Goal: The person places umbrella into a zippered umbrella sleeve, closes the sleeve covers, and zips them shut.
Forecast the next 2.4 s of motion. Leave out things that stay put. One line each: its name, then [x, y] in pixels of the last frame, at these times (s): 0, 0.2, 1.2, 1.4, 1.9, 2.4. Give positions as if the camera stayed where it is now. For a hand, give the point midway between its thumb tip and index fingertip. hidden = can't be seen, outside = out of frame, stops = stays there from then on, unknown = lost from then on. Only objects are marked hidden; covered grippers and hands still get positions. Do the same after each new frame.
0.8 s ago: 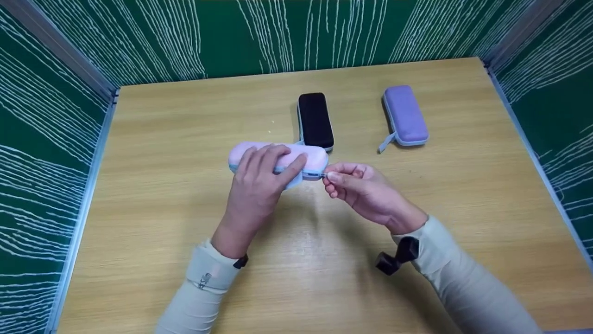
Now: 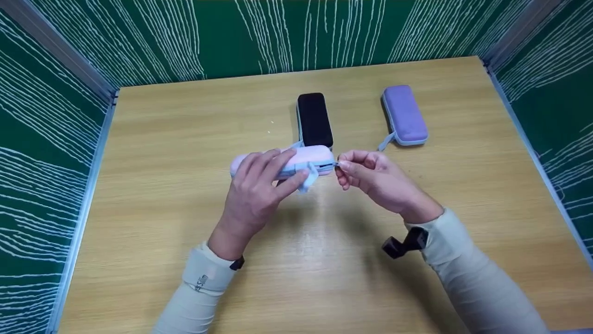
pink zippered umbrella case: [283, 163] [283, 162] [302, 171] [302, 171] [272, 163] [222, 126]
left hand: [311, 172] [315, 172] [300, 171] [307, 172] [284, 158] [240, 127]
right hand: [351, 165] [343, 168] [329, 171] [323, 171] [325, 166] [361, 159]

